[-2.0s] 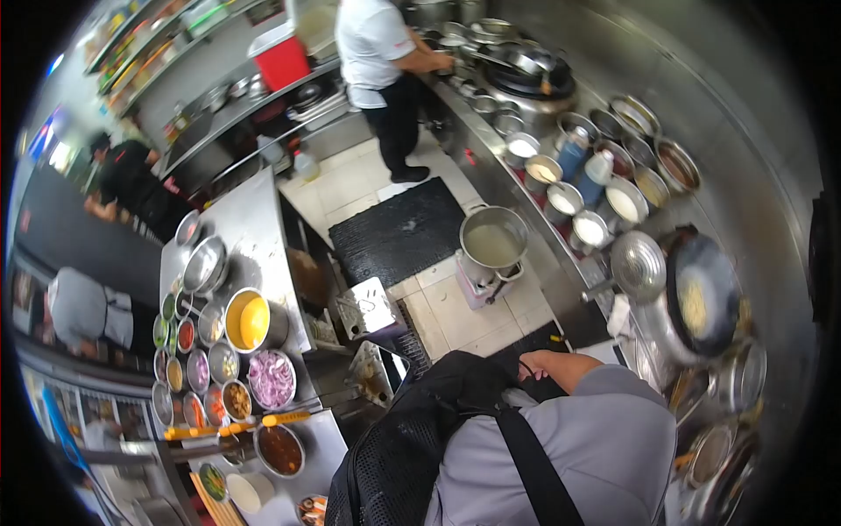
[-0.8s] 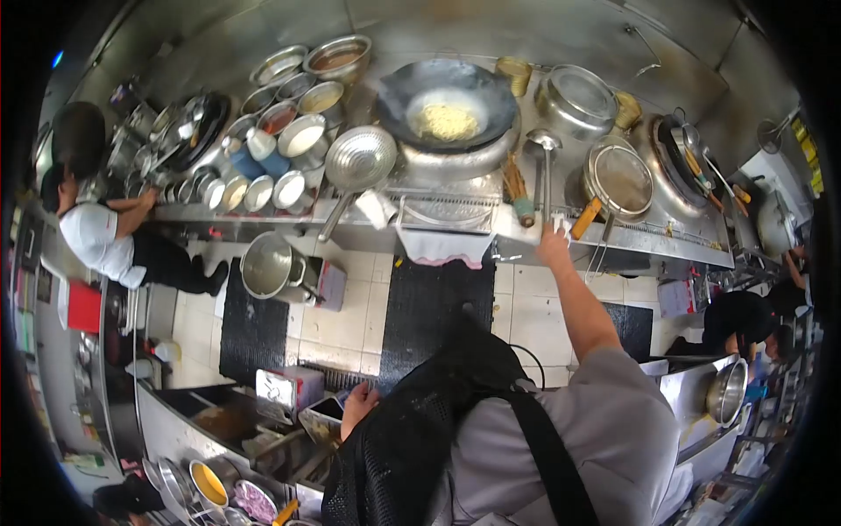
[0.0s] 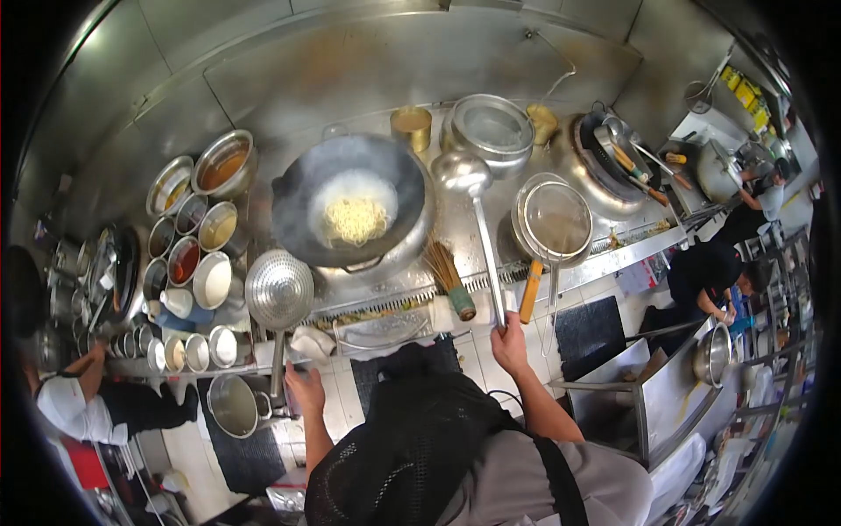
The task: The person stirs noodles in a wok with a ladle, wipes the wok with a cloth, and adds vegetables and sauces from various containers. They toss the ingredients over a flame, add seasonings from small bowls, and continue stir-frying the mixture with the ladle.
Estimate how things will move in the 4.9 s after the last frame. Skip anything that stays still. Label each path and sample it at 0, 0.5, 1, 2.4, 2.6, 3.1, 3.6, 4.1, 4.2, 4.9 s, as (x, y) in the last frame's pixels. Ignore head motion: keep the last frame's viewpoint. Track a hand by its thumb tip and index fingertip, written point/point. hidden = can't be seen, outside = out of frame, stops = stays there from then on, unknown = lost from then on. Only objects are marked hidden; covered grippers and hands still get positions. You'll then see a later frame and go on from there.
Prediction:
long steel ladle: (482, 230) (422, 262) (385, 180) (371, 184) (364, 194) (445, 210) (387, 216) (370, 217) (378, 225) (428, 175)
white cloth: (313, 343) (319, 341) (290, 366) (311, 368) (321, 364) (329, 345) (325, 353) (336, 325) (339, 316) (350, 276)
yellow noodles: (355, 218) (355, 218) (338, 203) (323, 204) (349, 213) (345, 211) (323, 216) (371, 207) (373, 203) (343, 208)
left hand: (316, 368)/(291, 358) (321, 343)/(304, 338) (282, 358)/(291, 345) (307, 358)/(309, 347) (307, 355)/(319, 346) (315, 335)/(327, 326) (310, 344)/(325, 332) (323, 311)/(330, 307) (322, 303)/(334, 298) (355, 267)/(353, 260)
right hand: (495, 323)/(507, 304) (478, 318)/(468, 287) (394, 228)/(404, 213) (392, 234)/(398, 222) (399, 232)/(399, 215) (523, 232)/(504, 209) (436, 255)/(431, 232) (417, 245)/(411, 225) (440, 250)/(430, 231) (458, 239)/(460, 212)

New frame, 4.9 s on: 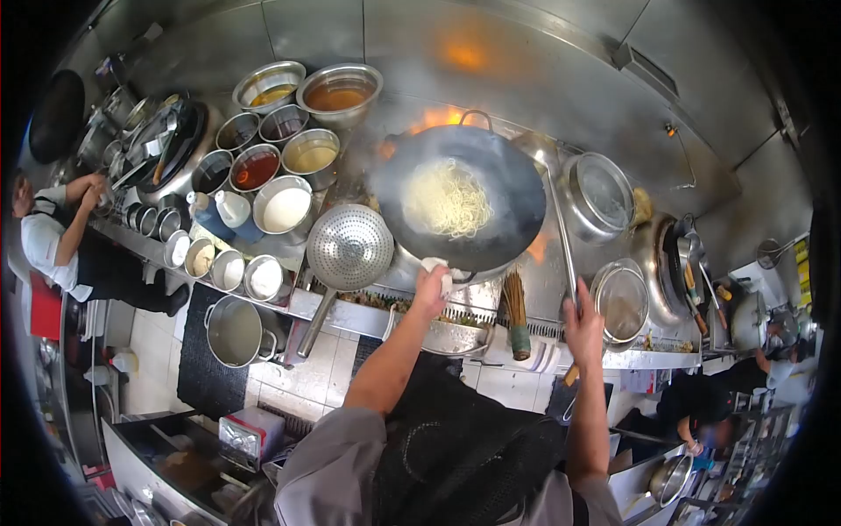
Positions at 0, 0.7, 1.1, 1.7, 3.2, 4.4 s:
long steel ladle: (560, 221) (507, 143) (443, 117) (484, 107) (574, 301) (577, 247)
white cloth: (438, 272) (403, 310) (399, 316) (415, 310) (438, 268) (441, 263)
black wok: (460, 197) (449, 215) (436, 208) (459, 200) stops
yellow noodles: (448, 199) (401, 240) (364, 245) (341, 258) stops
left hand: (446, 266)/(444, 257) (405, 302)/(415, 296) (406, 319)/(409, 305) (423, 308)/(426, 300) (448, 253)/(445, 255) (439, 253)/(421, 257)
right hand: (570, 297)/(582, 274) (566, 185)/(562, 162) (529, 153)/(516, 120) (573, 193)/(561, 153) (551, 348)/(564, 339) (629, 285)/(621, 296)

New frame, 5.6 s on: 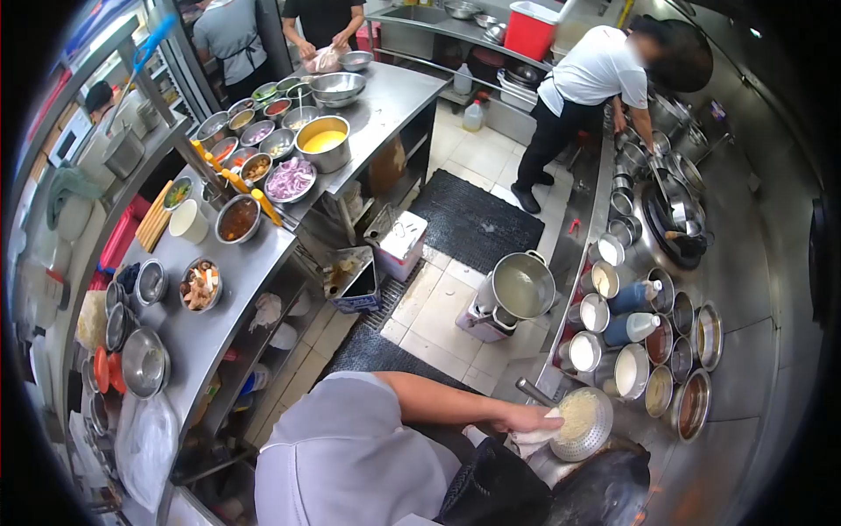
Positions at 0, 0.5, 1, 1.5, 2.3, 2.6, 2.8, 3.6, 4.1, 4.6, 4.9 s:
white cloth: (536, 431) (531, 434) (522, 440) (508, 425) (503, 444) (530, 467) (536, 479) (551, 503) stops
bamboo wok brush: hidden hidden hidden hidden hidden hidden outside outside outside (563, 518) (592, 510)
left hand: (566, 418)/(565, 425) (560, 417)/(557, 426) (554, 430)/(555, 433) (535, 413)/(533, 425) (529, 438)/(526, 440) (552, 453)/(543, 469) (559, 470)/(549, 483) (553, 508)/(555, 505) (564, 507)/(562, 504) (554, 506)/(552, 504) (553, 508)/(551, 507)
right hand: (559, 430)/(583, 427) (550, 413)/(575, 406) (543, 402)/(568, 395) (537, 394)/(562, 386) unknown

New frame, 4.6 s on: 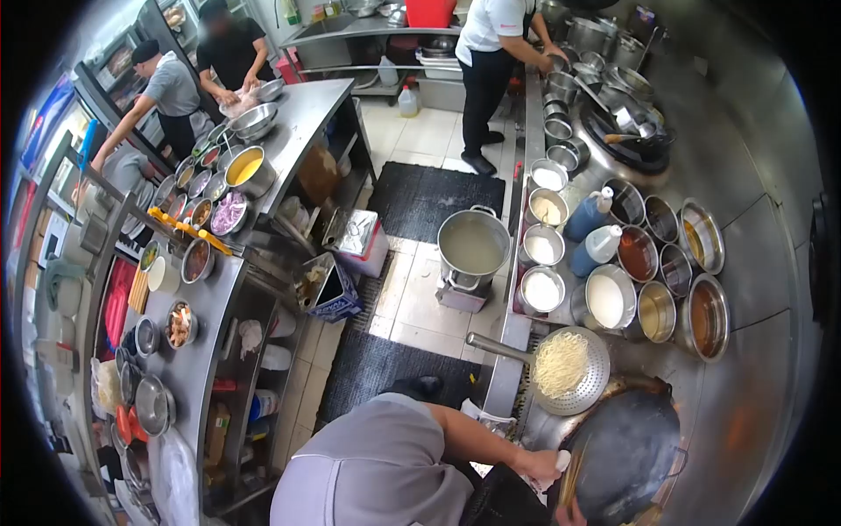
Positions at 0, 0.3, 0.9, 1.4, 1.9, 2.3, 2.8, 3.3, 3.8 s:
white cloth: (557, 467) (556, 465) (557, 464) (555, 467) (553, 469) (553, 470) (550, 465) (551, 462) (540, 475)
bamboo wok brush: (569, 484) (610, 468) (620, 438) (634, 457) (612, 484) (605, 509) (579, 494) outside outside
left hand: (558, 471)/(557, 470) (558, 474)/(557, 473) (558, 472)/(559, 463) (564, 473)/(565, 464) (561, 475)/(560, 465) (558, 475)/(559, 468) (554, 471)/(555, 463) (564, 470)/(561, 453) (545, 481)/(552, 454)
right hand: (574, 503)/(577, 494) (599, 470)/(612, 464) (605, 450)/(615, 447) (615, 472)/(630, 466) (598, 494)/(615, 484) (586, 513)/(611, 510) (571, 514)/(591, 502) outside outside

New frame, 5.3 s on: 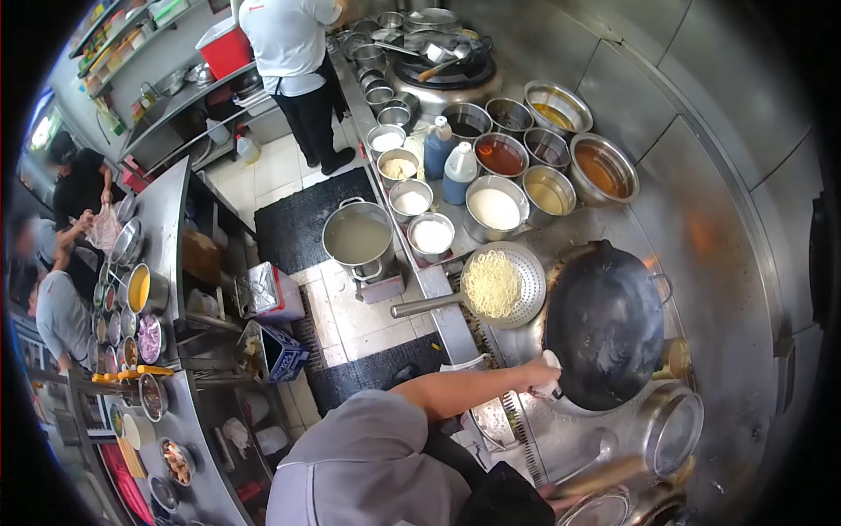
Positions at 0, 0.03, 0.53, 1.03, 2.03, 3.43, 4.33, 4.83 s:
long steel ladle: (578, 468) (578, 468) (578, 468) (578, 468) (578, 468) (578, 468) (578, 468) (716, 336)
white cloth: (548, 372) (549, 373) (532, 392) (535, 383) (540, 367) (475, 339) (465, 344) (465, 344)
black wok: (603, 327) (603, 328) (622, 387) (616, 366) (604, 329) stops
bamboo wok brush: (591, 484) (567, 469) (574, 415) (602, 379) (645, 309) (548, 443) (536, 449) (536, 449)
left hand: (560, 369)/(545, 363) (560, 371)/(546, 362) (524, 402)/(535, 373) unknown
right hand: (587, 478)/(614, 483) (577, 480)/(603, 485) (575, 419)/(600, 412) unknown

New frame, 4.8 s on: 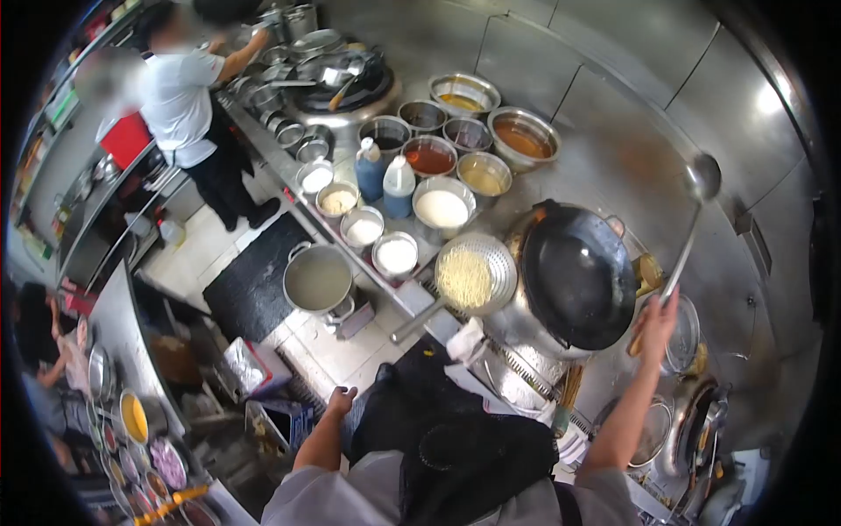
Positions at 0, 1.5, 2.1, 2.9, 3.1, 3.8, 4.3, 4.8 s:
long steel ladle: (685, 247) (566, 175) (578, 363) hidden hidden hidden hidden hidden
handful of sliced red onion: hidden hidden hidden hidden (167, 464) (162, 466) (148, 472) (130, 480)
left hand: (356, 386)/(345, 388) (312, 351)/(311, 355) (373, 409)/(371, 409) (168, 467)/(162, 471) (160, 451)/(152, 456) (151, 453)/(151, 459) unknown
right hand: (657, 291)/(675, 279) (577, 216)/(575, 217) (596, 398)/(590, 383) (512, 361)/(526, 336) (396, 333)/(402, 305) (361, 322)/(365, 297) unknown

